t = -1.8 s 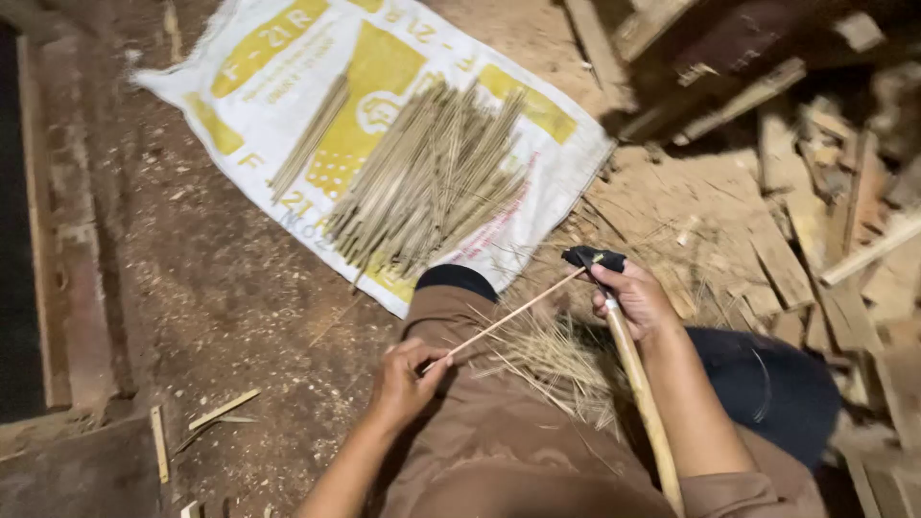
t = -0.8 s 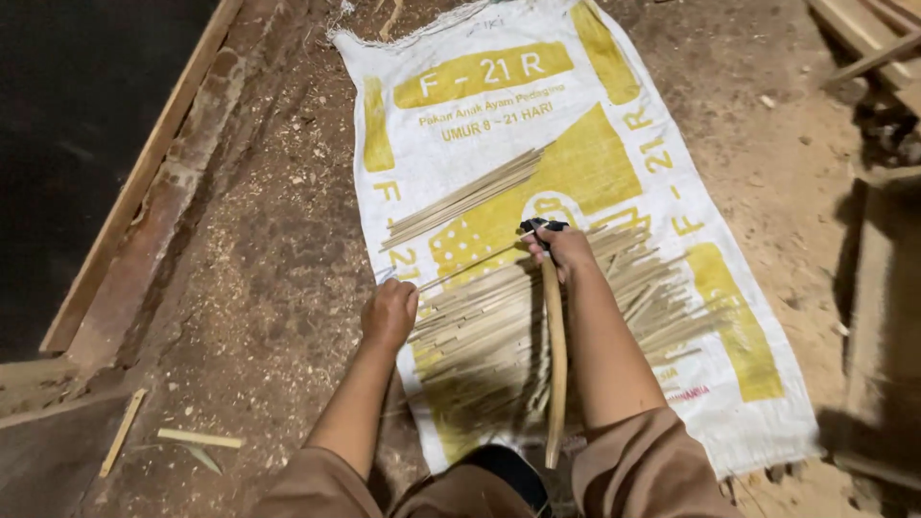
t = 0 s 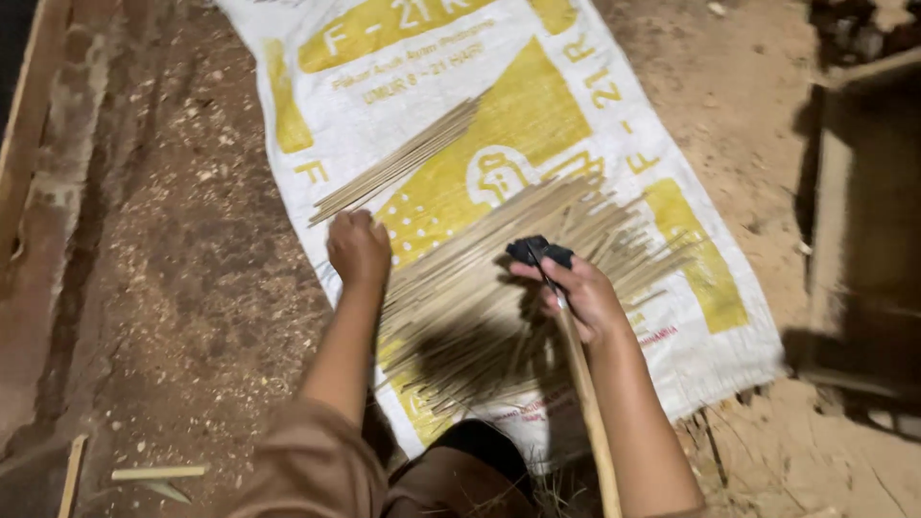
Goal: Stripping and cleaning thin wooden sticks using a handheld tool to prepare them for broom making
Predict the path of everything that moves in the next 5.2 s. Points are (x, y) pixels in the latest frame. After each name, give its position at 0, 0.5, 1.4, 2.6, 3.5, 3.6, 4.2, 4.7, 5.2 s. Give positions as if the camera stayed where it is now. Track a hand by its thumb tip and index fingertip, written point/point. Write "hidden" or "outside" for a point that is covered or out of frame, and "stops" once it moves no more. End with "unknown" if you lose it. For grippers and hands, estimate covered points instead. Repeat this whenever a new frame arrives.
knife with long curved wooden handle: (584, 386) outside outside outside outside outside outside outside outside
left hand: (379, 228)/(368, 220) (519, 346)/(516, 344) outside outside outside outside outside outside outside
right hand: (542, 263)/(537, 258) outside/(697, 511) outside outside outside outside outside outside outside

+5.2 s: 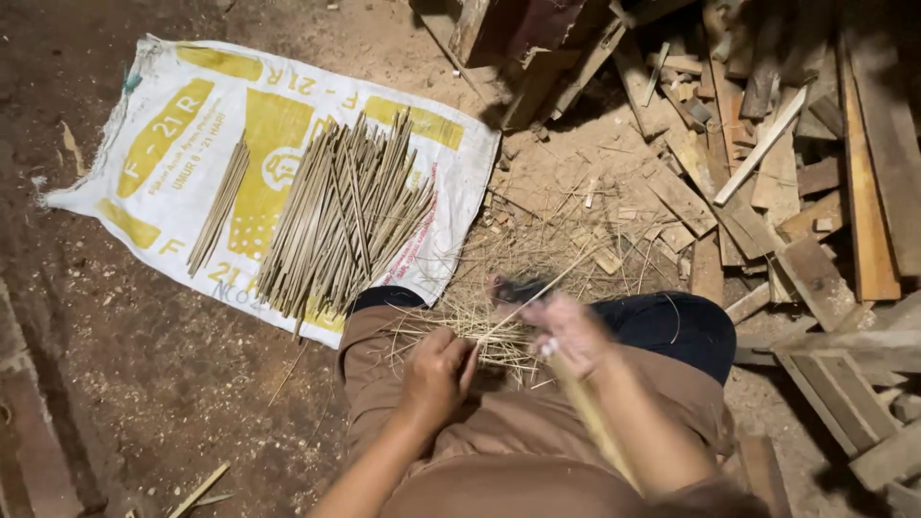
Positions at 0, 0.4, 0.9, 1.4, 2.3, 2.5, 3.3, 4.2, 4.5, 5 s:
knife with long curved wooden handle: (578, 396) (636, 379) (614, 378) (619, 378) (574, 397) (643, 387) (600, 387) (610, 400) (550, 399) (542, 402)
thin wooden stick: (532, 298) (520, 307) (510, 307) (506, 307) (451, 372) (405, 403) (341, 241) (508, 313) (516, 294) (521, 299)
left hand: (474, 349)/(468, 350) (456, 363)/(451, 362) (456, 356)/(453, 357) (443, 358)/(443, 354) (485, 351)/(484, 350) (464, 361)/(464, 358) (351, 303)/(376, 312) (444, 361)/(440, 325) (464, 350)/(460, 346) (464, 358)/(464, 355)
right hand: (526, 309)/(541, 303) (597, 252)/(605, 255) (565, 263)/(567, 253) (575, 264)/(581, 257) (528, 312)/(528, 309) (606, 273)/(605, 272) (567, 303)/(563, 296) (565, 293)/(569, 288) (490, 324)/(501, 313) (488, 339)/(493, 335)

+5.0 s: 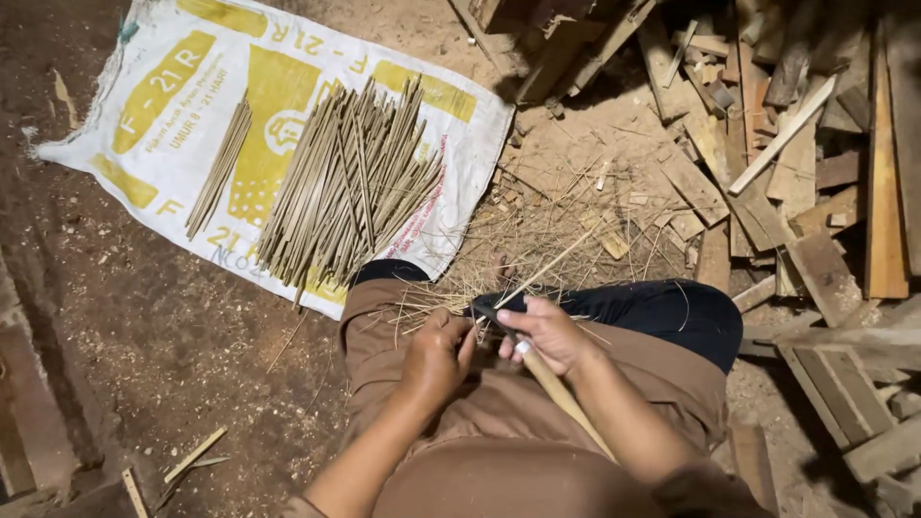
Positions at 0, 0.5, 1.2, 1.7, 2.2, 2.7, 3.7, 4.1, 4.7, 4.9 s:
knife with long curved wooden handle: (550, 381) (557, 386) (637, 353) (635, 356) (597, 369) (620, 361) (575, 374) (592, 369) (561, 375) (573, 371)
thin wooden stick: (534, 278) (528, 284) (527, 287) (514, 294) (512, 291) (517, 294) (513, 295) (507, 301) (443, 363) (450, 354)
left hand: (473, 334)/(473, 331) (476, 345)/(475, 342) (469, 353)/(475, 349) (466, 354)/(474, 347) (463, 353)/(473, 338) (463, 354)/(476, 342) (468, 351)/(488, 344) (458, 350)/(468, 339) (478, 341)/(480, 339) (476, 338)/(477, 335)
right hand: (498, 316)/(503, 312) (499, 313)/(512, 299) (610, 227)/(609, 223) (592, 226)/(591, 219) (570, 251)/(567, 250) (576, 241)/(560, 218) (523, 286)/(528, 283) (542, 271)/(542, 264) (507, 303)/(519, 291) (524, 290)/(527, 285)

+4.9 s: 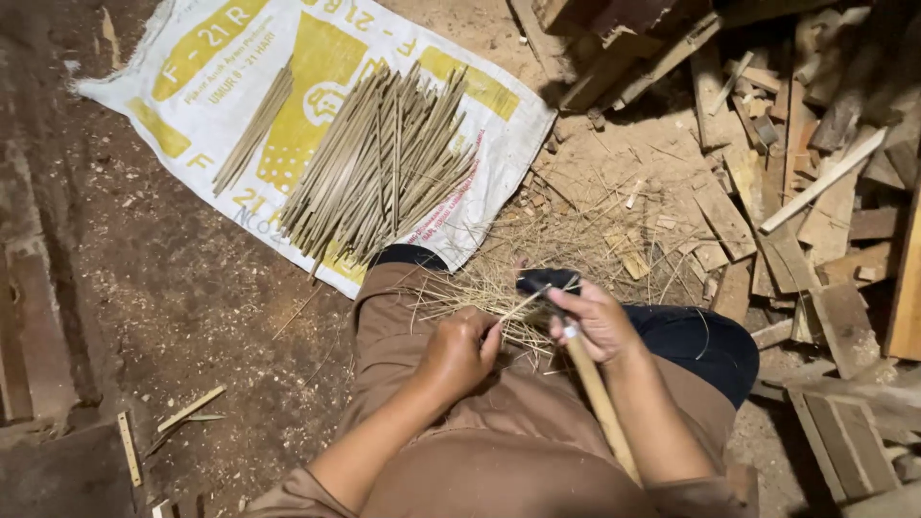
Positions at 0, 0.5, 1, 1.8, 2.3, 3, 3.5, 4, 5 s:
knife with long curved wooden handle: (590, 378) (618, 377) (597, 368) (597, 346) (503, 268) (382, 183) (372, 168) (463, 203) (580, 374)
thin wooden stick: (469, 344) (448, 352) (520, 286) (487, 292) (384, 247) (287, 181) (252, 126) hidden hidden
left hand: (499, 331)/(500, 329) (495, 330)/(490, 329) (467, 334)/(467, 329) (413, 349)/(414, 346) (333, 302)/(336, 294) (254, 222)/(253, 222) (231, 186)/(231, 189) (365, 176)/(353, 170) (457, 335)/(457, 321)
right hand: (552, 292)/(555, 287) (585, 265)/(584, 264) (549, 266)/(561, 264) (565, 241)/(562, 244) (453, 186)/(456, 185) (315, 123)/(317, 125) (303, 112)/(306, 114) (430, 152)/(427, 152) (542, 274)/(547, 271)

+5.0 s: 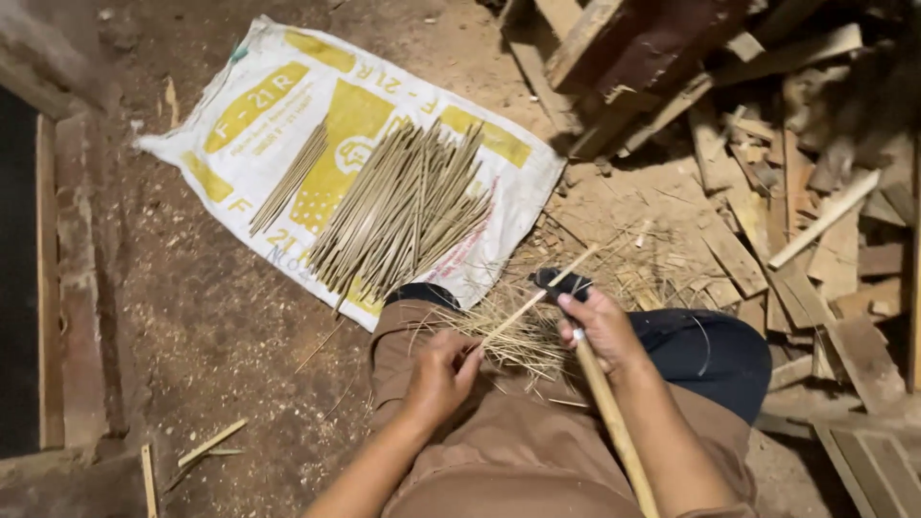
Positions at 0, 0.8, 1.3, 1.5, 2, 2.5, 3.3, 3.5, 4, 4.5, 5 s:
knife with long curved wooden handle: (602, 396) (607, 430) (619, 425) (705, 394) (597, 410) (593, 411) (690, 393) (581, 410) (584, 410) (583, 407) (584, 402)
thin wooden stick: (535, 298) (579, 308) (584, 301) (596, 315) (586, 289) (586, 296) (579, 311) (584, 302) (579, 305) (580, 301) (575, 297)
left hand: (481, 355)/(482, 342) (518, 355)/(519, 353) (521, 354)/(525, 364) (518, 360)/(525, 367) (531, 347)/(540, 348) (529, 349)/(536, 349) (514, 359)/(519, 356) (520, 351)/(529, 350) (520, 351)/(520, 353) (523, 346)/(521, 342) (516, 332)/(510, 339)
right hand: (561, 299)/(565, 296) (551, 334)/(560, 329) (566, 330)/(582, 309) (687, 263)/(684, 256) (545, 337)/(549, 332) (543, 344)/(539, 339) (668, 258)/(667, 256) (538, 346)/(544, 343) (544, 341)/(548, 337) (539, 339)/(548, 331) (541, 327)/(553, 324)

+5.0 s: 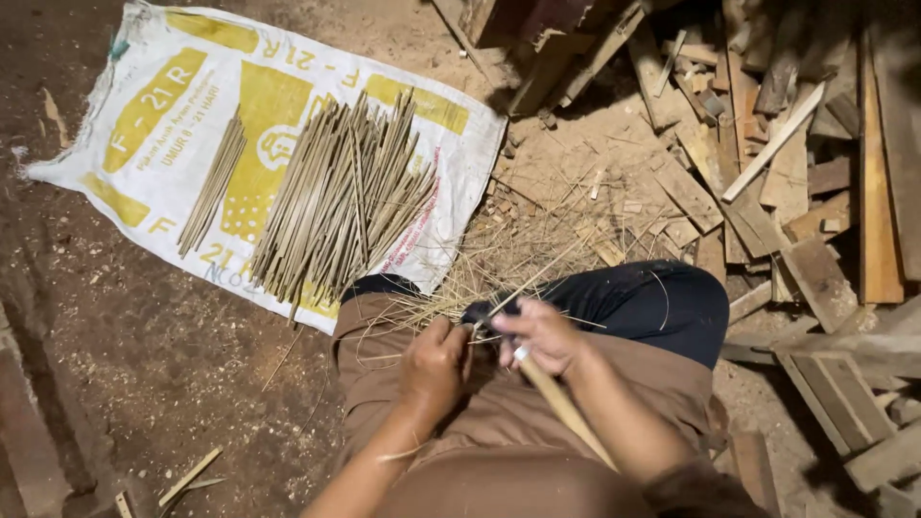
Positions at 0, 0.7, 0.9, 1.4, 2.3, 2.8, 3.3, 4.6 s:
knife with long curved wooden handle: (548, 391) (646, 362) (552, 384) (552, 387) (553, 393) (624, 367) (593, 354) (619, 375)
thin wooden stick: (525, 285) (515, 294) (525, 275) (523, 279) (445, 367) (429, 367) (412, 367) (529, 286)
left hand: (467, 333)/(463, 341) (454, 351)/(450, 348) (466, 336)/(463, 330) (468, 337)/(467, 335) (476, 343)/(477, 343) (461, 330)/(464, 341) (393, 315)/(404, 316) (466, 346)/(467, 340)
right hand: (494, 321)/(509, 313) (601, 233)/(608, 231) (490, 308)/(497, 301) (491, 311)/(507, 303) (501, 329)/(513, 319) (586, 258)/(590, 254) (557, 274)/(527, 283) (572, 260)/(598, 248)

